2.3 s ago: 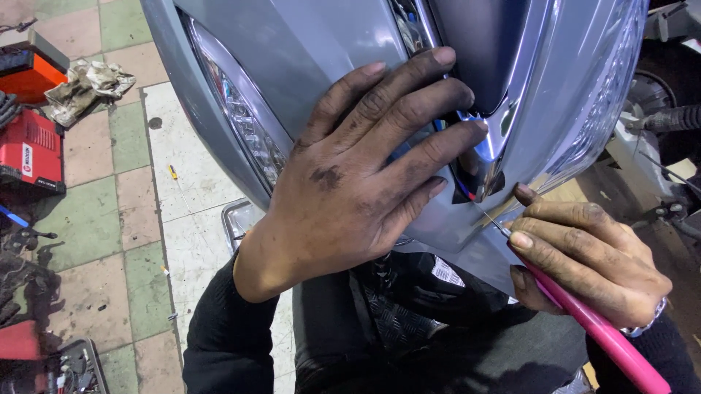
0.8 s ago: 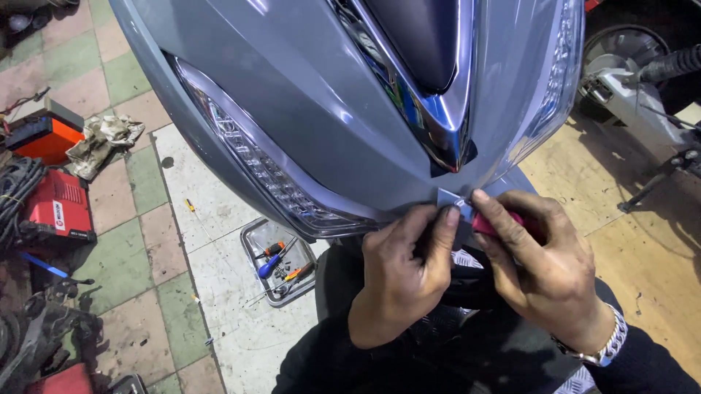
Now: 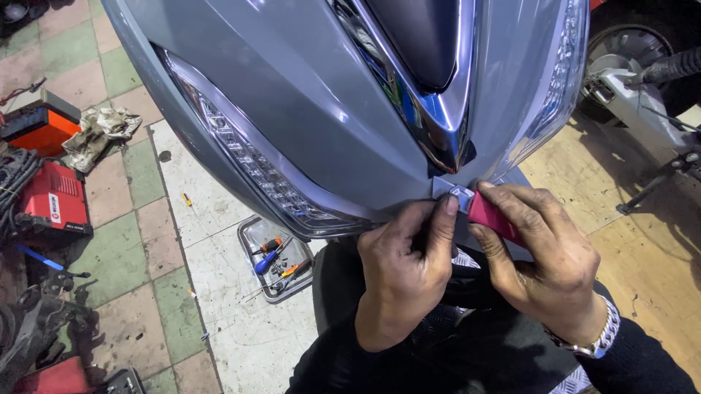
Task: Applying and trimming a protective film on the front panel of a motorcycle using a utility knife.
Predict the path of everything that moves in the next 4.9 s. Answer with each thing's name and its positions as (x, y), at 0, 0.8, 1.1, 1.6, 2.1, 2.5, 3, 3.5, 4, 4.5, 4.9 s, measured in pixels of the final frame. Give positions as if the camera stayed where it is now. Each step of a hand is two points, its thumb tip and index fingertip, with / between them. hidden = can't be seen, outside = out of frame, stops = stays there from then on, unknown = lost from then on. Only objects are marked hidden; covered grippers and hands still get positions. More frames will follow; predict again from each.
pink utility knife: (495, 219) (490, 222) (492, 223) (495, 224) (496, 225) (500, 224) (521, 238) (519, 252) (516, 251) (517, 249) (521, 246)
left hand: (453, 205)/(448, 210) (448, 212)/(447, 216) (449, 210)/(446, 215) (453, 209)/(449, 211) (454, 211)/(450, 211) (414, 202)/(422, 184) (450, 195)/(439, 201) (471, 151)/(442, 169) (429, 161)/(419, 189) (456, 152)/(450, 159) (455, 151)/(444, 144)
right hand: (474, 223)/(490, 187) (468, 227)/(484, 193) (471, 224)/(484, 192) (469, 224)/(488, 189) (471, 224)/(488, 190) (482, 229)/(503, 195) (511, 246)/(529, 213) (510, 260)/(523, 229) (507, 260)/(519, 226) (510, 256)/(522, 223) (513, 253)/(524, 222)

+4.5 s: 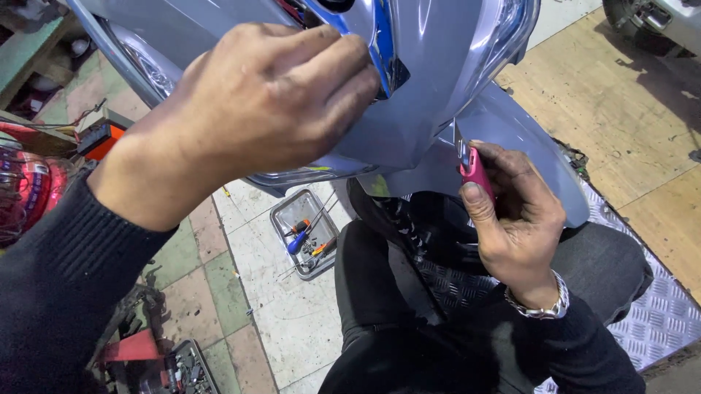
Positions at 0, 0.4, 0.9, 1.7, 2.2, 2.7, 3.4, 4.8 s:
pink utility knife: (474, 175) (479, 172) (465, 161) (473, 125) (440, 116) (418, 129) (402, 129) (431, 140)
left hand: (357, 65)/(357, 75) (355, 63)/(338, 56) (315, 96)/(297, 89) (331, 156)/(333, 149) (308, 144)/(324, 144) (305, 144)/(322, 142) (304, 143)/(316, 146) (295, 140)/(316, 147)
right hand: (465, 183)/(479, 148) (470, 180)/(482, 146) (463, 172)/(464, 134) (447, 138)/(443, 87) (421, 134)/(422, 93) (406, 136)/(414, 102) (396, 130)/(402, 96) (430, 152)/(435, 109)

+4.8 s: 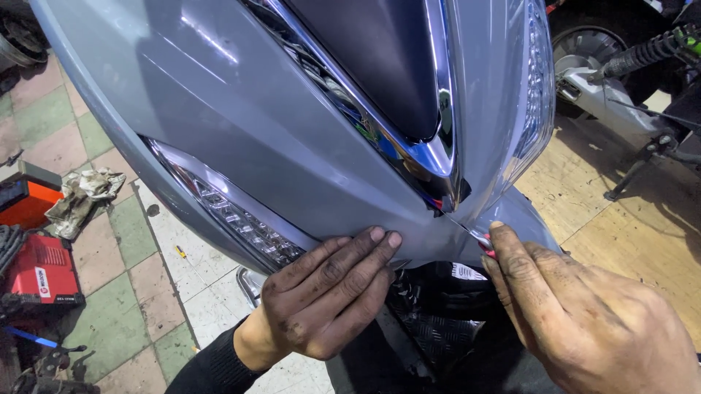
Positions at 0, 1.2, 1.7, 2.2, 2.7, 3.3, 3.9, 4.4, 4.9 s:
pink utility knife: (495, 254) (504, 253) (507, 248) (517, 249) (511, 240) (508, 238) (505, 239) (500, 239) (498, 240)
right hand: (491, 262)/(499, 227) (501, 256)/(505, 226) (503, 257)/(504, 223) (480, 251)/(474, 226) (471, 249)/(469, 216) (473, 253)/(468, 217) (471, 249)/(468, 215) stops

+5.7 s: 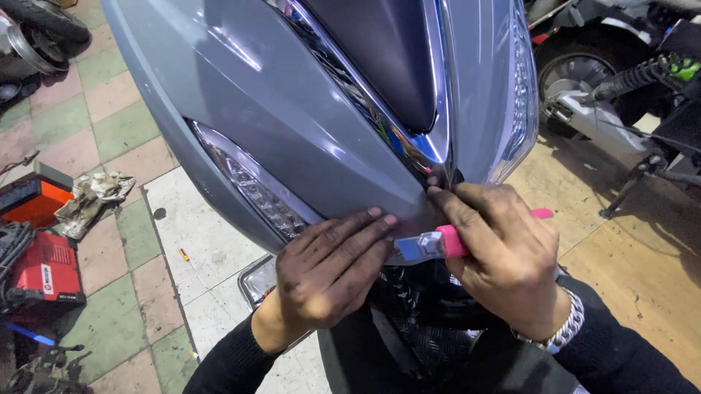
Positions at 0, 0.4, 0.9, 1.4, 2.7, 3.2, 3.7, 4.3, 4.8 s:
pink utility knife: (466, 238) (456, 232) (466, 218) (474, 215) (477, 227) (466, 224) (487, 210) (499, 208) (466, 242)
left hand: (389, 251)/(389, 245) (381, 280)/(371, 275) (363, 278)/(358, 275) (366, 273)/(360, 271) (376, 265)/(373, 266) (378, 265)/(370, 267) (381, 262)/(375, 263) (382, 261)/(377, 263) (380, 272)/(374, 269)
right hand: (437, 225)/(438, 191) (429, 212)/(438, 196) (434, 204)/(451, 194) (440, 199)/(453, 192) (455, 216)/(466, 209) (448, 219)/(457, 210) (460, 213)/(460, 202) (454, 221)/(465, 192) (437, 219)/(434, 192)

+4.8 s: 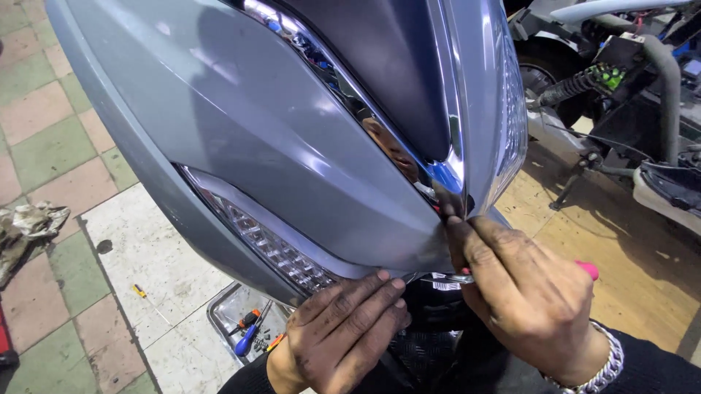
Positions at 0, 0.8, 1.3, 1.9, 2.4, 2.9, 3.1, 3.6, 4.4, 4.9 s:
pink utility knife: (498, 275) (482, 256) (523, 260) (494, 279) (488, 270) (477, 275) (481, 271) (482, 269) (477, 272) (507, 301)
left hand: (410, 313)/(402, 310) (401, 324)/(395, 321) (401, 322)/(398, 318) (403, 323)/(400, 317) (405, 320)/(402, 314) (404, 322)/(400, 313) (405, 321)/(400, 314) (405, 320)/(401, 314) (404, 322)/(399, 313) (438, 308)/(437, 296)
right hand: (464, 252)/(456, 223) (443, 239)/(467, 225) (469, 263)/(485, 235) (473, 294)/(489, 241) (467, 274)/(473, 241) (451, 273)/(469, 246) (461, 281)/(472, 241) (456, 274)/(464, 236) (453, 270)/(481, 249) (462, 302)/(482, 282)

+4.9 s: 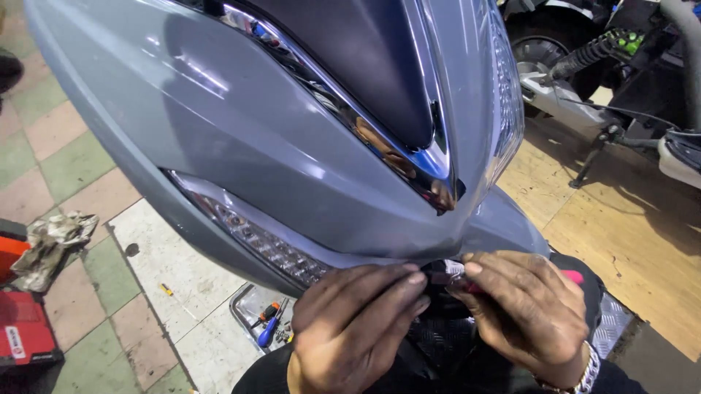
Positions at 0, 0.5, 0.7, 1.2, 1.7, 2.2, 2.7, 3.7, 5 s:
pink utility knife: (498, 283) (499, 265) (494, 243) (477, 253) (474, 254) (468, 263) (493, 255) (495, 240) (516, 239)
left hand: (422, 293)/(419, 281) (393, 297)/(385, 284) (400, 292)/(392, 278) (405, 296)/(399, 286) (407, 300)/(398, 288) (400, 302)/(396, 285) (401, 303)/(395, 289) (408, 328)/(402, 317) (404, 322)/(401, 312)
right hand: (455, 287)/(471, 265) (460, 268)/(484, 228) (456, 247)/(470, 209) (468, 257)/(465, 237) (457, 254)/(456, 240) (443, 248)/(462, 230) (467, 230)/(473, 210) (450, 245)/(455, 216) (471, 264)/(474, 233)

